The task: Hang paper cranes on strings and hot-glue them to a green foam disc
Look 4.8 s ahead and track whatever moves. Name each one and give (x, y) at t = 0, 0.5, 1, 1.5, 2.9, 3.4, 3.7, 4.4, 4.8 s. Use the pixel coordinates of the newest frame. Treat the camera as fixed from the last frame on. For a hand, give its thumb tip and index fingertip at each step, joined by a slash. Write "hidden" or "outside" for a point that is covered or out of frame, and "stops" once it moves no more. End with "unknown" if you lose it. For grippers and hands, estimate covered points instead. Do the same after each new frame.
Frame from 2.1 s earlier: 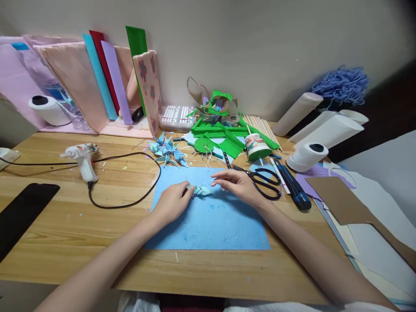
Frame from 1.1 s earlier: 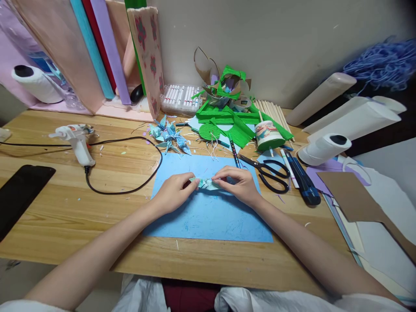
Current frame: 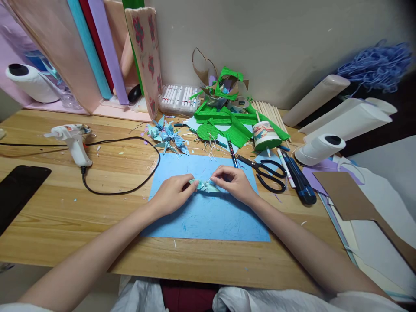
pale green paper crane: (207, 186) (206, 188) (204, 188) (204, 185) (200, 181) stops
green foam disc: (207, 132) (207, 132) (207, 132) (207, 132) (207, 132) (206, 124) (205, 119) (207, 112) (203, 114)
left hand: (199, 183)/(191, 193) (198, 182)/(192, 193) (198, 183)/(191, 194) (197, 179)/(192, 191) (192, 176)/(188, 187) stops
right hand: (211, 179)/(213, 180) (213, 185)/(214, 185) (211, 187)/(210, 188) (216, 180)/(210, 179) (193, 150)/(193, 154) (191, 138)/(190, 140) (202, 129)/(202, 130) (203, 125)/(204, 128) (201, 129)/(201, 129)

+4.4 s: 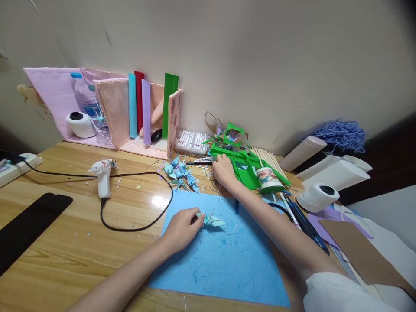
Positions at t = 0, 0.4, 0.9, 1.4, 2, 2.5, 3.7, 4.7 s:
green foam scraps: (246, 175) (247, 172) (246, 167) (247, 166) (243, 161) (250, 169) stops
left hand: (204, 215)/(201, 227) (204, 215)/(201, 227) (204, 215)/(200, 227) (205, 215)/(201, 227) (205, 215)/(200, 227) (205, 215)/(201, 227) (205, 216)/(201, 228) (218, 189)/(214, 195)
right hand: (214, 166)/(213, 168) (212, 168)/(211, 168) (218, 174)/(217, 175) (221, 174)/(216, 171) (229, 180)/(229, 182) (226, 173)/(224, 174) (230, 171)/(231, 173) (235, 178)/(229, 179)

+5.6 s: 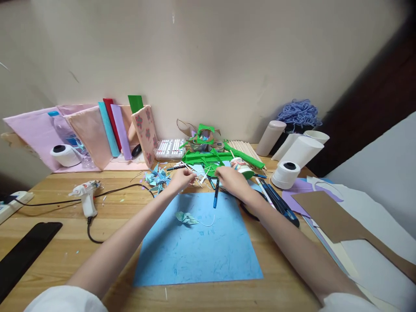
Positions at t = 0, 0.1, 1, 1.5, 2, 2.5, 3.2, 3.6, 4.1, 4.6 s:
black scissors: (247, 209) (247, 204) (229, 195) (212, 195) (211, 196) (210, 198) (210, 200) (210, 199) (209, 202) (207, 202)
right hand: (221, 179)/(216, 178) (237, 190)/(235, 188) (227, 182)/(218, 199) (205, 182)/(202, 202) (205, 185)/(203, 204) (203, 188)/(202, 207) (204, 190)/(204, 207) (202, 191)/(203, 208) (203, 191)/(202, 211) (198, 193)/(202, 207)

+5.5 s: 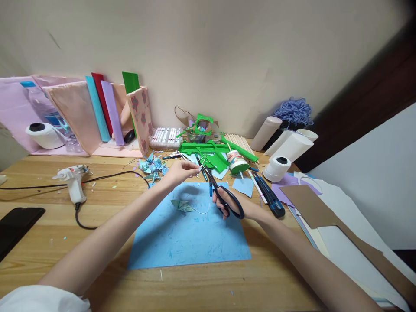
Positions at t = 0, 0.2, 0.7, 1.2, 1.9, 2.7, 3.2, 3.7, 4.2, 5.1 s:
black scissors: (221, 194) (219, 195) (231, 192) (235, 198) stops
left hand: (203, 173)/(200, 170) (200, 175)/(198, 169) (189, 179)/(189, 171) (183, 207)/(190, 197) (183, 213)/(187, 205) (176, 199)/(173, 205) stops
right hand: (217, 188)/(214, 202) (211, 190)/(213, 204) (227, 195)/(235, 200) (197, 202)/(198, 201) (187, 212)/(188, 215) (185, 205)/(185, 208) (183, 206)/(185, 207) (183, 207)/(186, 209) (187, 205)/(187, 208) (181, 206)/(187, 208)

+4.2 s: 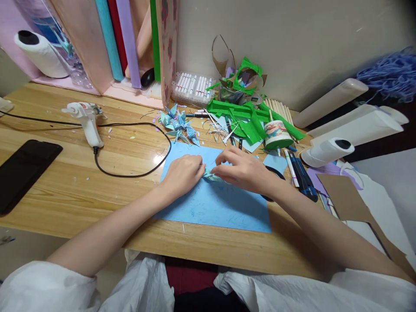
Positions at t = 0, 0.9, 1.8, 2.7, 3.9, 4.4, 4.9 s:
pale green paper crane: (209, 176) (210, 176) (211, 177) (174, 129) hidden hidden hidden
blue paper crane: (177, 122) (177, 122) (177, 122) (177, 122) (153, 103) (70, 161) (82, 164)
white hot glue gun: (87, 120) (87, 120) (87, 120) (87, 120) (87, 120) (88, 126) (129, 156)
left hand: (204, 166)/(199, 169) (203, 165)/(199, 168) (201, 166)/(199, 168) (175, 127)/(167, 140) (144, 101)/(145, 111) (57, 167)/(62, 175) (66, 170)/(73, 175)
right hand: (219, 171)/(216, 175) (209, 170)/(214, 174) (207, 173)/(211, 174) (206, 160)/(199, 138) (158, 92)/(161, 95) (74, 140)/(83, 135) (125, 171)/(130, 174)

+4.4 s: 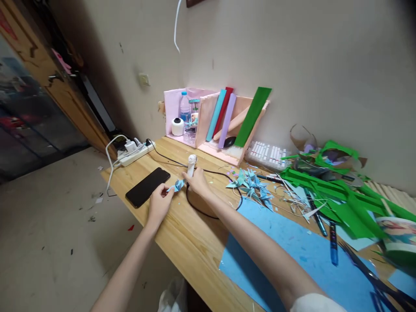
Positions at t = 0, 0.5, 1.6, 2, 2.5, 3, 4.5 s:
blue paper crane: (178, 185) (182, 189) (191, 196) (191, 196) (187, 193) (160, 195) (283, 229)
white hot glue gun: (192, 166) (215, 196) (217, 202) (216, 202) (220, 197) (190, 161) (203, 162)
left hand: (175, 188)/(173, 193) (176, 191)/(175, 195) (184, 196)/(182, 200) (184, 196)/(181, 200) (180, 195)/(178, 200) (156, 200)/(154, 202) (283, 221)/(273, 229)
right hand: (184, 173)/(187, 170) (213, 207)/(212, 211) (217, 214)/(216, 219) (217, 214)/(218, 220) (219, 208)/(219, 211) (181, 169)/(186, 164) (322, 206)/(316, 201)

